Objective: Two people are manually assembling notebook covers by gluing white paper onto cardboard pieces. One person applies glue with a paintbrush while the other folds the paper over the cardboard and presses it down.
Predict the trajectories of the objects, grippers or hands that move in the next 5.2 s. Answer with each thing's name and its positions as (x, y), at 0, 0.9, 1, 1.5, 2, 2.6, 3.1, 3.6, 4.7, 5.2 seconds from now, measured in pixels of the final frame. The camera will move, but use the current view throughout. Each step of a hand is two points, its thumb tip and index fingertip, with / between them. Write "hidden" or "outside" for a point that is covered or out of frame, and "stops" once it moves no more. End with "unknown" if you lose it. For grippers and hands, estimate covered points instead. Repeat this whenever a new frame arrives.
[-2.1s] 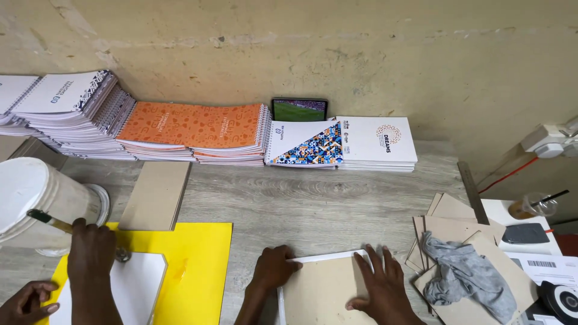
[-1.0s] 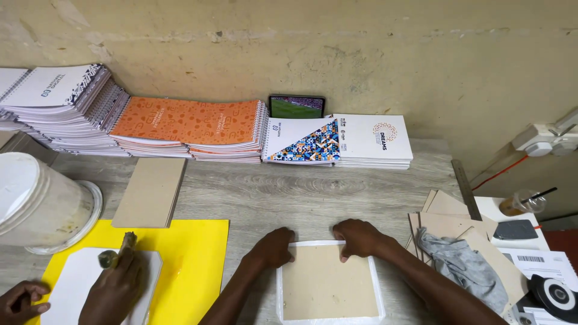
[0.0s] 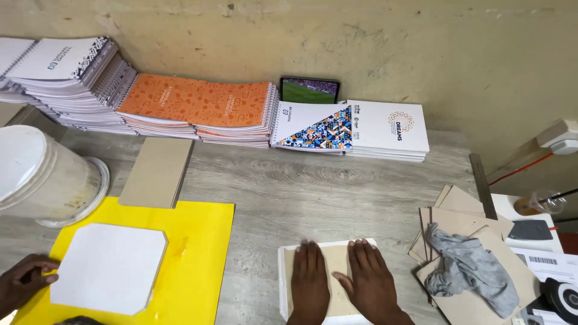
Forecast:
cardboard cover with white paper edges: (331, 283) (334, 283) (334, 282) (333, 283) (330, 281) (331, 282) (337, 284) (336, 296) (337, 296) (337, 283)
grey cloth rag: (470, 270) (470, 265) (447, 245) (363, 211) (354, 208) (398, 207) (408, 219) stops
left hand: (317, 270)/(313, 245) (331, 270)/(337, 245) (331, 268)/(338, 244) (330, 264)/(310, 247) (317, 259)/(302, 249) (315, 258)/(309, 242) (329, 252)/(315, 247) (332, 263)/(323, 279) (298, 268)/(295, 265) (289, 256)/(292, 252)
right hand: (331, 276)/(349, 244) (437, 282)/(438, 273) (405, 250)/(403, 241) (339, 250)/(332, 241) (321, 243)/(327, 248) (388, 245)/(386, 249) (341, 321)/(357, 275) (346, 313)/(360, 270) (367, 275)/(366, 267) (366, 264)/(366, 249)

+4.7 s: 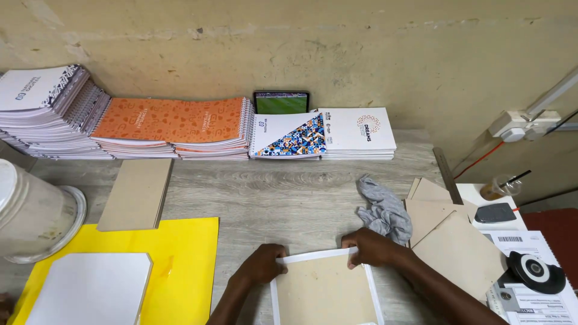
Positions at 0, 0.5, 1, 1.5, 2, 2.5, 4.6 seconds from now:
cardboard cover with white paper edges: (325, 292) (325, 280) (321, 283) (322, 285) (322, 284) (321, 285) (318, 276)
left hand: (285, 271)/(282, 268) (276, 260)/(279, 256) (315, 266)/(298, 243) (314, 266)/(312, 247) (319, 266)/(322, 251) (324, 275)/(309, 248) (299, 268)/(280, 274)
right hand: (351, 268)/(349, 260) (350, 258)/(348, 244) (326, 279)/(345, 242) (315, 271)/(326, 243) (326, 275)/(331, 254) (328, 273)/(344, 246) (359, 299)/(355, 293)

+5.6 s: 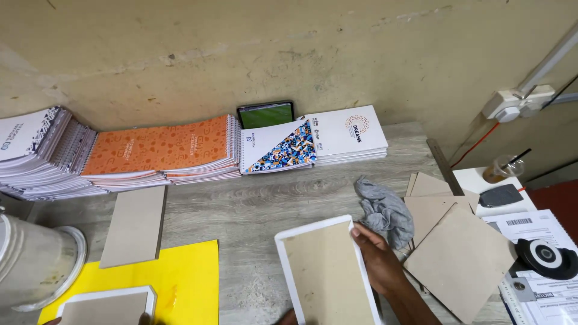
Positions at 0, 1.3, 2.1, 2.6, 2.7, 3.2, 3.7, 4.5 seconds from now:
cardboard cover with white paper edges: (327, 277) (324, 296) (323, 298) (323, 301) (325, 297) (323, 289) (317, 300) (316, 305)
right hand: (356, 234)/(352, 223) (336, 249)/(335, 250) (331, 253)/(319, 250) (332, 251)/(321, 251) (335, 248)/(327, 249) (346, 228)/(338, 235) (284, 273)/(290, 275) (285, 269)/(295, 263)

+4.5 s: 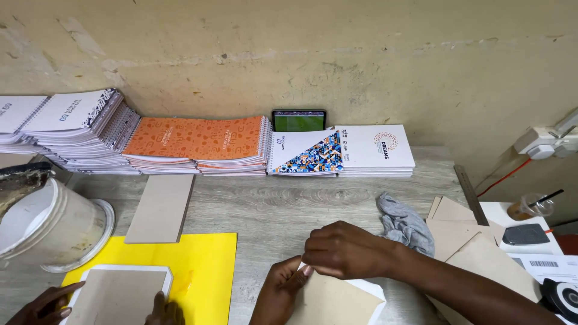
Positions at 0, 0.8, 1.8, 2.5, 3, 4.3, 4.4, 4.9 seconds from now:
cardboard cover with white paper edges: (332, 307) (308, 290) (321, 297) (322, 295) (324, 295) (327, 304) stops
grey cloth rag: (406, 225) (406, 225) (406, 225) (406, 225) (406, 225) (406, 225) (406, 225) (375, 222)
left hand: (310, 265)/(311, 279) (271, 249)/(280, 262) (287, 257)/(291, 268) (289, 257)/(295, 259) (299, 273)/(293, 256) (325, 280)/(322, 255) stops
right hand: (308, 266)/(316, 262) (346, 234)/(334, 234) (336, 251)/(340, 262) (336, 248)/(335, 253) (334, 247)/(332, 249) (330, 268)/(333, 256) (334, 268)/(336, 255) (343, 240)/(336, 239)

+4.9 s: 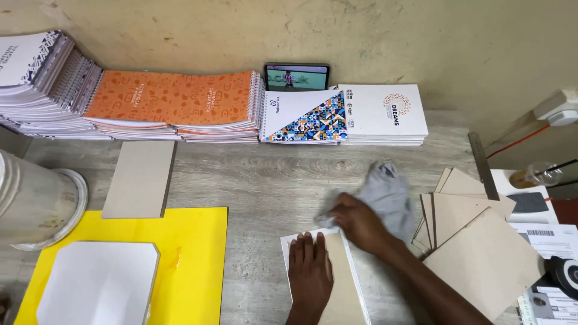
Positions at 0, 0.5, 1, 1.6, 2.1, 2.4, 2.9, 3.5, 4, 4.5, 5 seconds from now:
cardboard cover with white paper edges: (323, 283) (321, 279) (320, 281) (325, 285) (324, 286) (323, 275) (329, 283) (332, 294) (340, 309) (332, 299) (334, 290)
grey cloth rag: (383, 200) (361, 195) (334, 194) (404, 209) (378, 207) (385, 192) (408, 210) stops
left hand: (325, 253)/(320, 234) (321, 250)/(301, 236) (310, 253)/(302, 244) (310, 256)/(305, 237) (348, 254)/(330, 233) (348, 253)/(327, 235) (299, 246)/(287, 230) (323, 245)/(306, 246) (320, 255)/(307, 266) (292, 252)/(295, 273) (279, 252)/(294, 256)
right hand: (344, 216)/(337, 214) (329, 232)/(326, 232) (310, 234)/(310, 235) (388, 263)/(383, 220) (335, 225)/(331, 224) (358, 227)/(354, 229) (374, 274)/(375, 257) (348, 287)/(362, 258) (349, 281)/(359, 251) (357, 249)/(356, 265) (372, 245)/(347, 244)

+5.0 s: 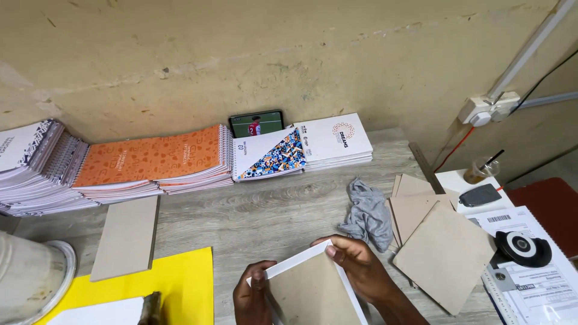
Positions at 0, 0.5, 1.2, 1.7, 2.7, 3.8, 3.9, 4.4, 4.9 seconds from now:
cardboard cover with white paper edges: (311, 293) (308, 300) (305, 302) (294, 302) (304, 304) (301, 302) stops
left hand: (259, 269)/(275, 273) (308, 262)/(307, 243) (312, 257)/(309, 244) (309, 258)/(309, 251) (303, 248)/(300, 247) (304, 249)/(300, 251) stops
right hand: (332, 244)/(314, 248) (324, 250)/(309, 249) (318, 253)/(316, 258) (314, 249)/(314, 250) (310, 239)/(309, 238) (311, 248)/(308, 242) (312, 247)/(309, 242) (315, 240)/(311, 248) (313, 237)/(308, 247)

